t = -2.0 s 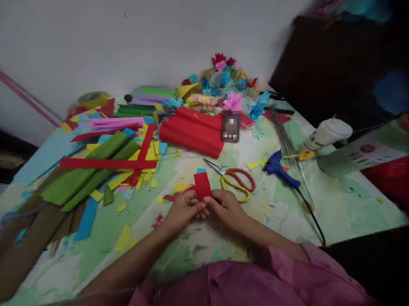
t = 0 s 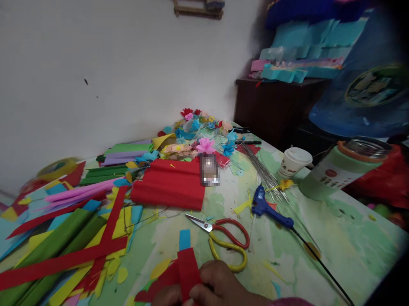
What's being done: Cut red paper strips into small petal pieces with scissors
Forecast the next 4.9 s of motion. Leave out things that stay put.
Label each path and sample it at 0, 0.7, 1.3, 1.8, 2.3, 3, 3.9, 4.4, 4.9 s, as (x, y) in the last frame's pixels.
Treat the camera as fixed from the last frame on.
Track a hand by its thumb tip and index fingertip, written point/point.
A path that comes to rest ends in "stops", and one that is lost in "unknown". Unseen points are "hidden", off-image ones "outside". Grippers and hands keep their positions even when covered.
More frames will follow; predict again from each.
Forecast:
scissors with red and yellow handles: (220, 236) (220, 236) (220, 236) (220, 236) (220, 236) (220, 236) (220, 236) (213, 236) (217, 224)
short folded red paper piece: (189, 273) (188, 274) (195, 286) (193, 302) (188, 281) (180, 279) (183, 280) (174, 271) (124, 261)
right hand: (186, 294)/(201, 305) (185, 303)/outside (189, 291)/(200, 294) (189, 295)/(205, 305) outside outside (193, 273)/(194, 282) (225, 251)/(222, 240) (227, 241)/(220, 213)

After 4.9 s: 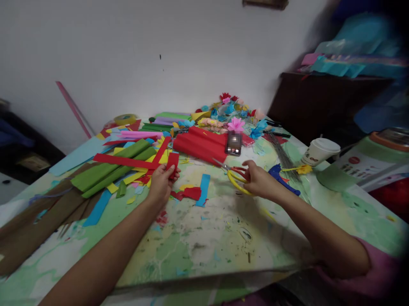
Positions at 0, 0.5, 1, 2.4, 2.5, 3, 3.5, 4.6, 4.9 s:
scissors with red and yellow handles: (234, 173) (219, 187) (220, 197) (221, 197) (221, 197) (222, 197) (222, 193) (227, 185) (226, 197)
short folded red paper piece: (173, 165) (186, 171) (195, 177) (196, 180) (196, 180) (196, 181) (194, 186) (191, 182) (187, 179)
left hand: (180, 166)/(175, 167) (191, 172)/(189, 173) (198, 179)/(195, 179) (199, 180)/(197, 184) (198, 180)/(197, 184) (199, 181)/(197, 186) (198, 179)/(197, 183) (194, 176)/(195, 176) (190, 172)/(189, 173)
right hand: (239, 183)/(239, 166) (214, 199)/(217, 180) (211, 211)/(213, 184) (215, 212)/(214, 198) (215, 212)/(214, 199) (216, 205)/(216, 201) (215, 202)/(218, 196) (220, 182)/(214, 186) (224, 187)/(213, 203)

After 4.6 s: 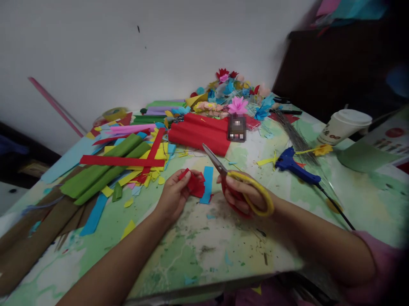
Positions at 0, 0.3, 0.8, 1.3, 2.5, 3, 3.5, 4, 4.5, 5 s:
scissors with red and yellow handles: (234, 180) (234, 195) (233, 201) (233, 200) (232, 205) stops
left hand: (193, 173)/(195, 173) (188, 168)/(188, 169) (182, 167)/(187, 169) (190, 171)/(196, 173) (190, 170)/(189, 170) (190, 169)/(189, 170) (197, 177)/(194, 165) (198, 190)/(198, 164) (198, 187)/(197, 167) (199, 181)/(203, 189)
right hand: (225, 179)/(219, 182) (231, 184)/(219, 202) (227, 192)/(216, 210) (231, 190)/(217, 208) (230, 190)/(214, 215) (232, 189)/(215, 214) (235, 187)/(215, 212) (242, 195)/(215, 214) (241, 194)/(213, 211) (242, 199)/(217, 214)

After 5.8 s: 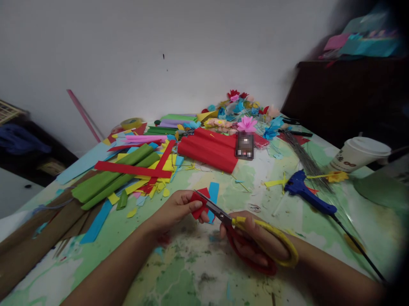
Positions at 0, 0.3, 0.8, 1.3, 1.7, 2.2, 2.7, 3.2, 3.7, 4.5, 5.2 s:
scissors with red and yellow handles: (241, 228) (240, 229) (240, 192) (240, 190) (238, 191) (237, 192) (238, 191) (242, 184) (240, 184) stops
short folded red paper piece: (198, 204) (199, 207) (192, 193) (193, 192) (194, 191) (196, 190) (188, 184) stops
long red paper strip: (134, 170) (134, 170) (134, 170) (134, 170) (134, 170) (134, 170) (134, 170) (134, 170) (134, 170) (134, 170) (162, 177)
small stack of red paper petals: (200, 207) (200, 207) (200, 207) (204, 203) (203, 202) (200, 207) (204, 209) (193, 182) (206, 176) stops
left hand: (205, 203)/(206, 212) (207, 208)/(207, 218) (193, 190)/(197, 186) (202, 200)/(206, 191) (200, 197)/(204, 186) (196, 188)/(194, 182) (198, 219)/(211, 208) (188, 185)/(195, 179) (226, 206)/(228, 190) (174, 211)/(185, 199) unknown
right hand: (247, 216)/(221, 239) (244, 218)/(220, 240) (238, 198)/(240, 189) (242, 195)/(240, 182) (242, 198)/(238, 184) (241, 198)/(237, 184) (241, 198)/(237, 184) (246, 193)/(242, 178) (248, 193)/(245, 182) (246, 192)/(244, 180) (249, 194)/(246, 189)

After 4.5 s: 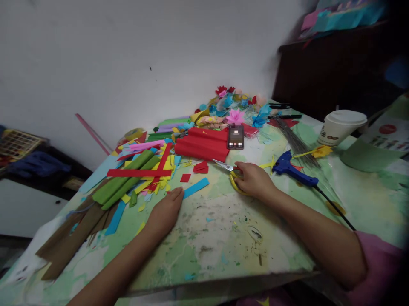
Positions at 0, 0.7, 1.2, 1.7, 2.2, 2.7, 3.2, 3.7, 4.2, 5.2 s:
scissors with red and yellow handles: (233, 171) (232, 173) (242, 175) stops
long red paper strip: (139, 173) (162, 175) (183, 177) (215, 178) (205, 180) (197, 166) (195, 165) (197, 167) (193, 166) (190, 167)
right hand: (237, 177)/(235, 168) (239, 179)/(237, 175) (222, 182)/(220, 174) (221, 191)/(224, 173) (223, 202)/(207, 199) (213, 190)/(213, 196) (213, 187)/(216, 194) (214, 188)/(217, 196) (212, 189)/(217, 191) (213, 191)/(218, 200)

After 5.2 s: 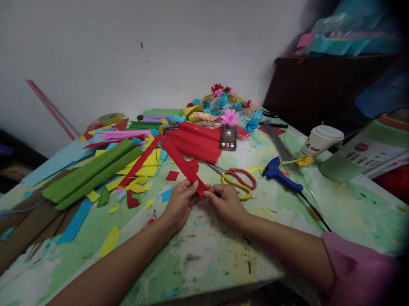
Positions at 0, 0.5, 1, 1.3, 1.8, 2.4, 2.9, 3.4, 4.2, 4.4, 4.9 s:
scissors with red and yellow handles: (233, 178) (233, 178) (233, 178) (233, 178) (233, 178) (233, 178) (233, 178) (228, 177) (228, 174) (228, 172) (226, 192)
long red paper strip: (182, 165) (192, 161) (202, 159) (201, 160) (199, 163) (204, 171) (208, 170) (201, 171) (190, 159) (185, 157) (188, 154)
left hand: (202, 181)/(204, 183) (209, 189)/(209, 194) (210, 194)/(206, 202) (214, 200)/(209, 209) (211, 198)/(206, 207) (209, 195)/(205, 203) (208, 191)/(206, 191) (201, 183)/(196, 185) (188, 176)/(186, 175) stops
right hand: (205, 192)/(210, 203) (208, 186)/(210, 201) (208, 187)/(212, 197) (208, 188)/(213, 198) (208, 190)/(215, 202) (210, 190)/(212, 198) (219, 190)/(212, 188) (237, 176)/(233, 181) (235, 183)/(235, 170) (228, 184)/(225, 162) (216, 203)/(217, 181)

